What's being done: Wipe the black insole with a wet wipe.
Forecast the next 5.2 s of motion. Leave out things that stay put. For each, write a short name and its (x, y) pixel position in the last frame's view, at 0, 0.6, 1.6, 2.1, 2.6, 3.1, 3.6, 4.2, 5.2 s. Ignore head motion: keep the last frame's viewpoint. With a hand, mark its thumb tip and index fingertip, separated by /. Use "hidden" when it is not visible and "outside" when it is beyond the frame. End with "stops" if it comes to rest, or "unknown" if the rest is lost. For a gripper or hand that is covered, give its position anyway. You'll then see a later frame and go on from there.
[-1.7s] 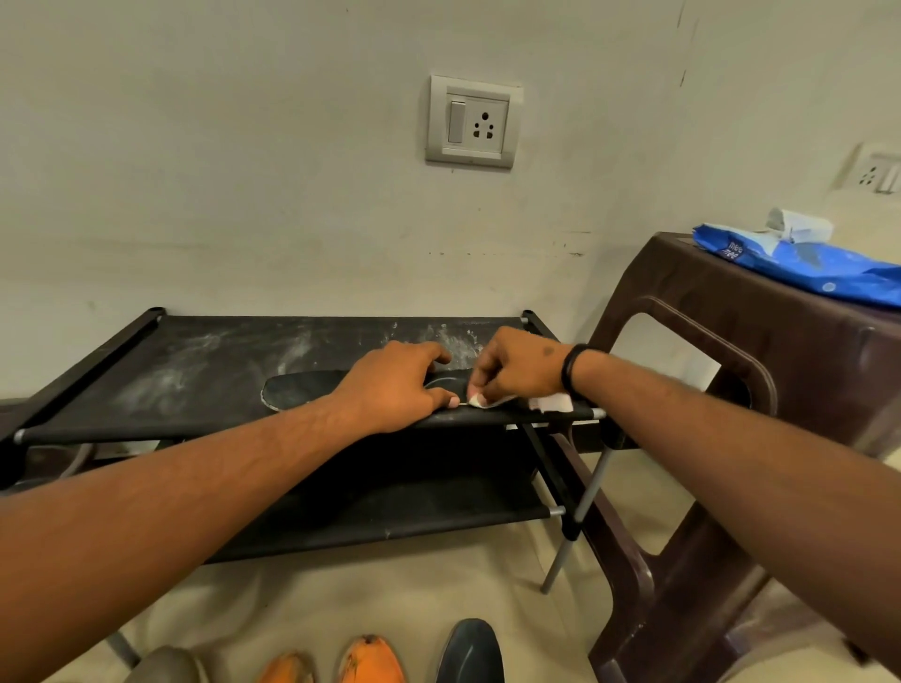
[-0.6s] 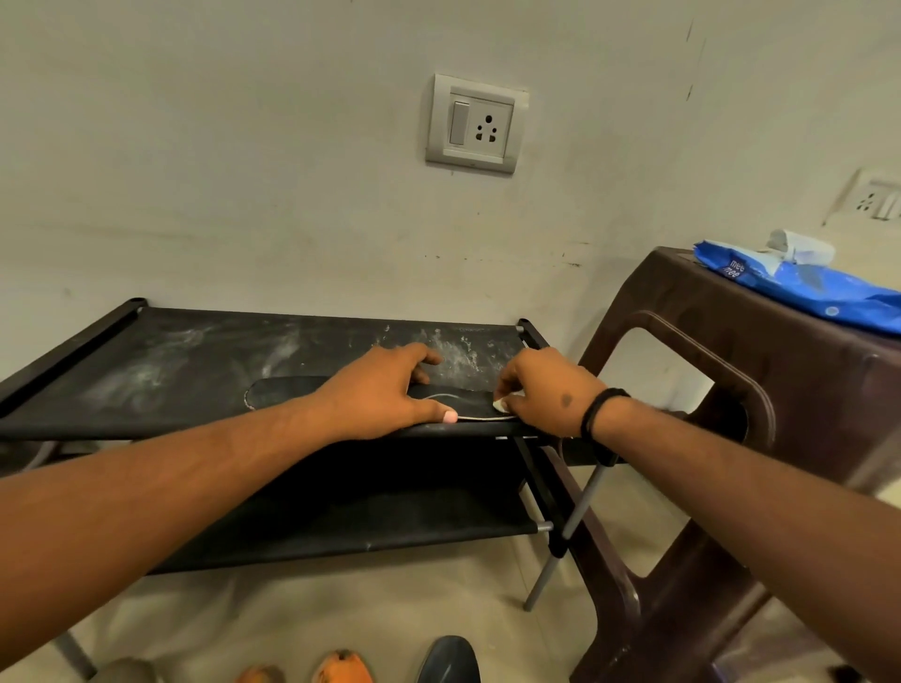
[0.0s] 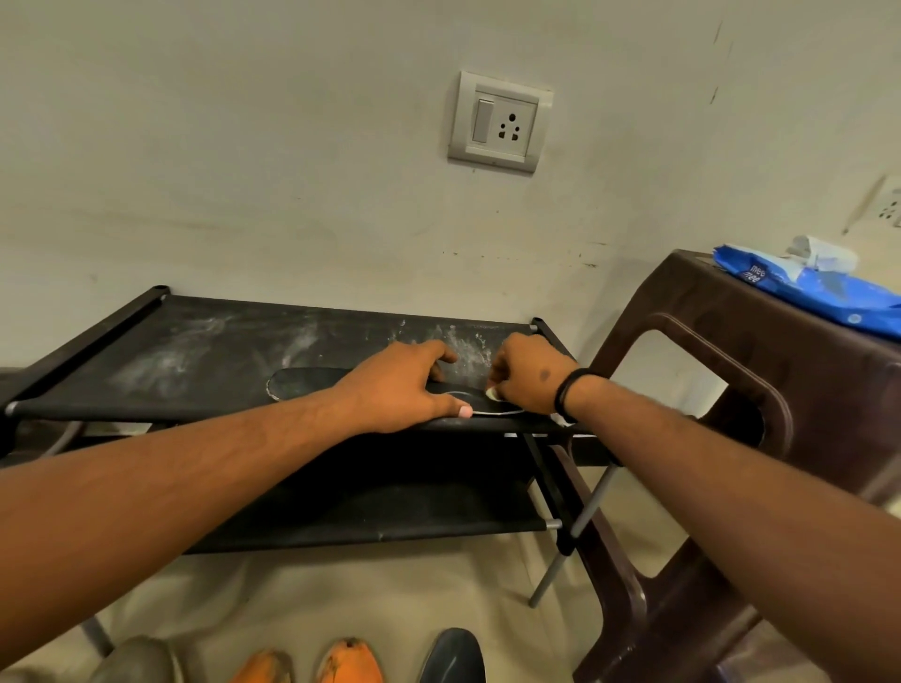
black insole: (398, 390) (395, 391) (400, 392) (403, 393) (377, 370) (485, 353) (488, 356) (474, 366) (475, 373)
white wet wipe: (494, 393) (477, 395) (503, 398) (512, 382) (516, 370) (577, 348) (528, 385) (486, 384) (435, 402)
left hand: (474, 408)/(460, 350) (473, 409)/(458, 351) (474, 410)/(460, 356) (473, 408)/(463, 371) (453, 367)/(447, 362) (472, 351)/(483, 354) (467, 366)/(477, 380) (436, 391)/(445, 381) (419, 389)/(429, 386)
right hand: (493, 387)/(491, 387) (474, 390)/(470, 388) (505, 389)/(503, 394) (512, 373)/(510, 375) (512, 360)/(511, 365) (581, 340)/(572, 340) (522, 374)/(518, 378) (489, 375)/(481, 379) (430, 398)/(440, 408)

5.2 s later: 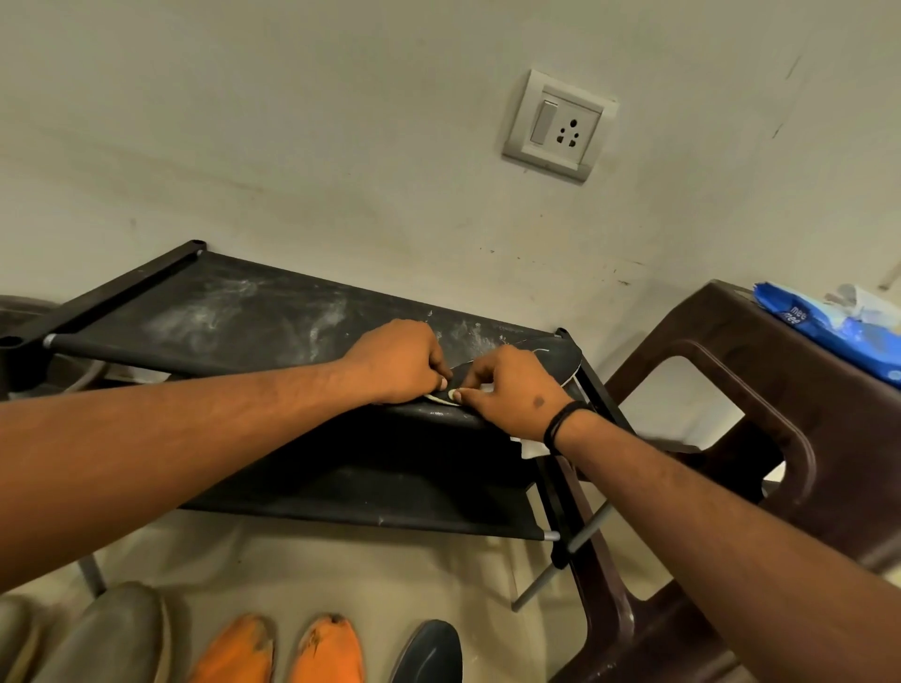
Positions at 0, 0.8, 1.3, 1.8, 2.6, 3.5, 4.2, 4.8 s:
white wet wipe: (458, 396) (485, 389) (442, 395) (455, 386) (436, 382) (483, 389) (447, 396) (444, 378)
left hand: (443, 381)/(453, 379) (420, 373)/(452, 374) (423, 379)/(427, 370) (421, 376)/(430, 370) (415, 373)/(422, 375) stops
right hand: (453, 392)/(462, 403) (477, 386)/(484, 385) (458, 386)/(465, 385) (453, 385)/(461, 390) (443, 381)/(453, 381) (477, 387)/(485, 392) (453, 389)/(461, 392) (441, 376)/(449, 381)

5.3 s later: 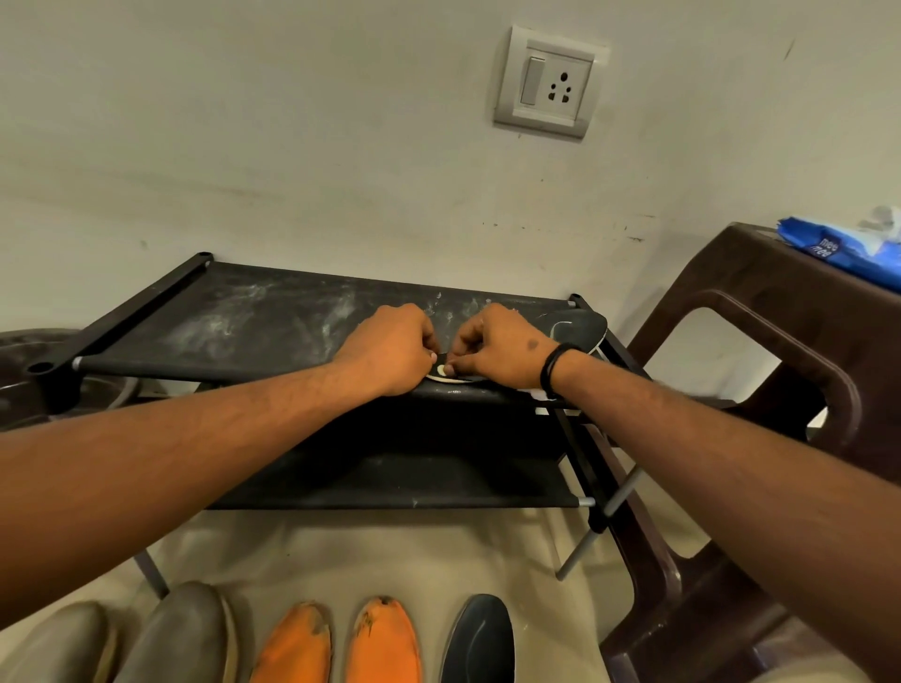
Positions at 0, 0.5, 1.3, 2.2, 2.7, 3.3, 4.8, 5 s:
black insole: (512, 351) (516, 353) (504, 356) (490, 354) (491, 352) (513, 342) (495, 355) (495, 354)
white wet wipe: (445, 370) (468, 376) (514, 342) (507, 326) (544, 350) (493, 331) (482, 350) (479, 356)
left hand: (432, 353)/(440, 354) (433, 351)/(440, 354) (423, 346)/(440, 352) (466, 362)/(453, 353) (456, 399)/(448, 352) (474, 355)/(468, 365) (442, 408)/(434, 358) (441, 407)/(434, 359)
right hand: (457, 362)/(466, 363) (472, 371)/(480, 374) (508, 334)/(520, 341) (501, 325)/(489, 318) (554, 354)/(528, 342) (499, 333)/(483, 322) (480, 350)/(477, 350) (483, 349)/(479, 351)

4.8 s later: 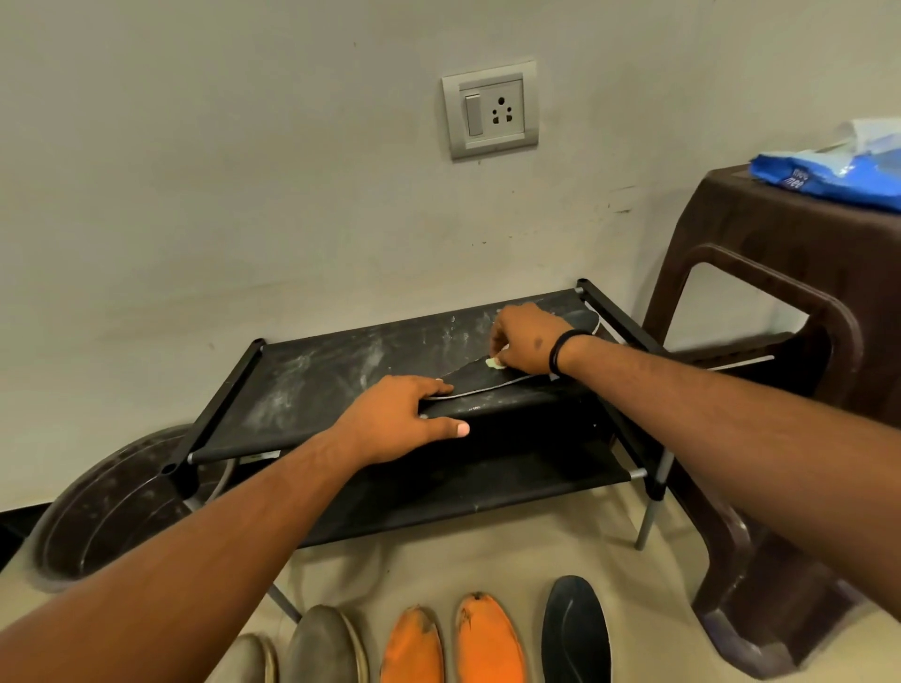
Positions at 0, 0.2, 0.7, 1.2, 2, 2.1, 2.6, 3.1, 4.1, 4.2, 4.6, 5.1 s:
white wet wipe: (496, 362) (494, 368) (491, 361) (480, 368) (490, 369) (487, 362) (488, 368) (468, 388) (431, 387) (422, 398) (478, 380) (489, 375)
left hand: (466, 425)/(453, 381) (465, 425)/(454, 382) (466, 424)/(454, 383) (466, 425)/(456, 384) (466, 432)/(444, 395) (467, 432)/(443, 391) (465, 432)/(443, 392) (473, 421)/(448, 413) (416, 403)/(407, 364) (414, 404)/(403, 366) (412, 402)/(426, 373) (434, 391)/(435, 392)
right hand: (493, 363)/(491, 364) (496, 361)/(493, 364) (492, 354)/(492, 354) (479, 369)/(479, 370) (490, 357)/(494, 355) (487, 354)/(489, 349) (482, 362)/(482, 361) (470, 381)/(474, 386) (436, 380)/(433, 379) (433, 390)/(431, 392) (478, 374)/(482, 377) (486, 368)/(490, 371)

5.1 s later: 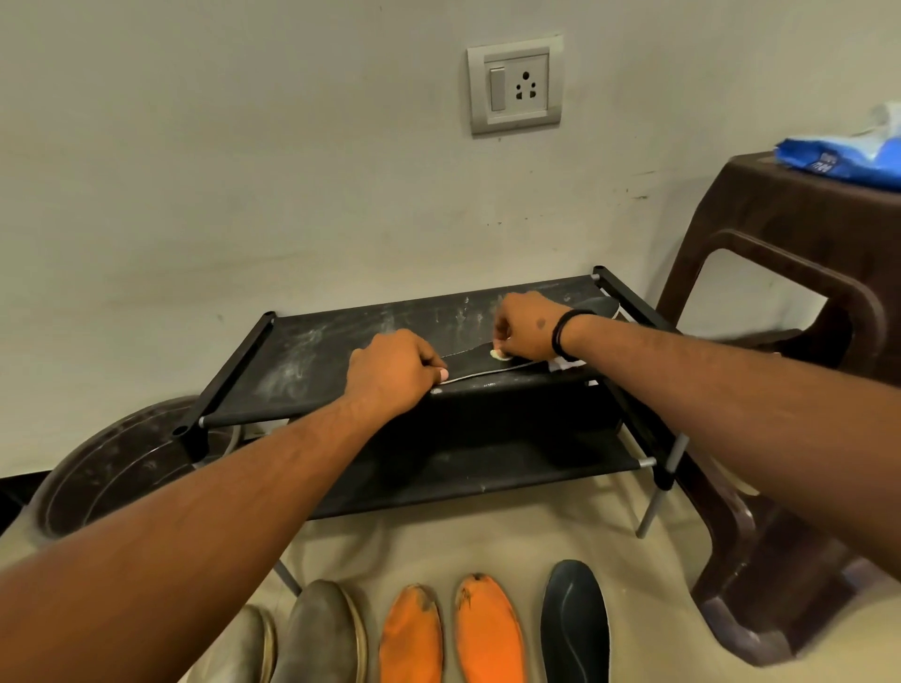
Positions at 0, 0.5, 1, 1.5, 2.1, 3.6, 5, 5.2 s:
black insole: (518, 351) (515, 352) (474, 357) (494, 355) stops
white wet wipe: (501, 353) (506, 325) (506, 324) (489, 345) (469, 369) (481, 353) (461, 356) (446, 377)
left hand: (446, 366)/(446, 368) (446, 367)/(439, 351) (402, 346)/(409, 354) (448, 366)/(453, 373) (447, 369)/(452, 375) (459, 404)/(454, 375) (434, 383)/(424, 344) (433, 384)/(425, 346)
right hand: (499, 347)/(502, 350) (514, 320)/(503, 317) (493, 308)/(505, 322) (498, 341)/(487, 345) (475, 357)/(471, 359) (477, 345)/(478, 343) (458, 354)/(456, 353) (452, 367)/(447, 368)

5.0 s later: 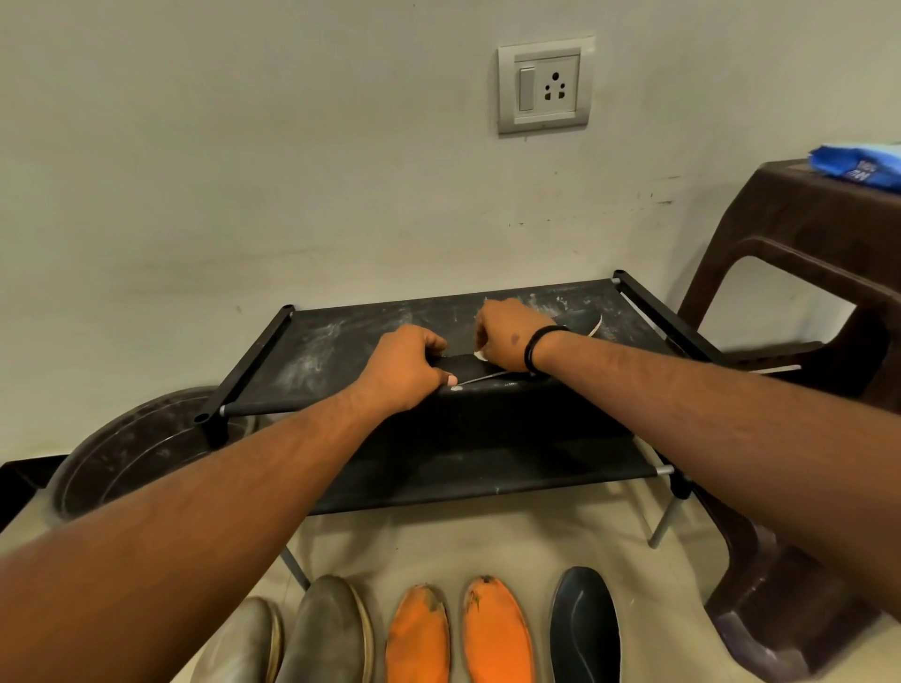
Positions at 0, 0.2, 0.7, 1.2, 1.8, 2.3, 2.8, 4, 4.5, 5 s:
white wet wipe: (480, 355) (465, 375) (486, 367) (507, 357) (512, 355) (474, 376) (458, 366) (496, 362) stops
left hand: (452, 381)/(443, 341) (452, 382)/(444, 344) (452, 381)/(445, 346) (452, 381)/(446, 346) (452, 381)/(446, 348) (452, 380)/(447, 349) (453, 381)/(448, 354) (452, 380)/(448, 346) (453, 380)/(448, 349) (451, 381)/(459, 366)
right hand: (477, 353)/(475, 352) (472, 365)/(465, 366) (487, 364)/(484, 367) (505, 350)/(500, 355) (512, 349)/(508, 355) (483, 362)/(481, 365) (468, 357)/(466, 361) (500, 353)/(497, 356) (504, 352)/(498, 354) (496, 352)/(490, 352)

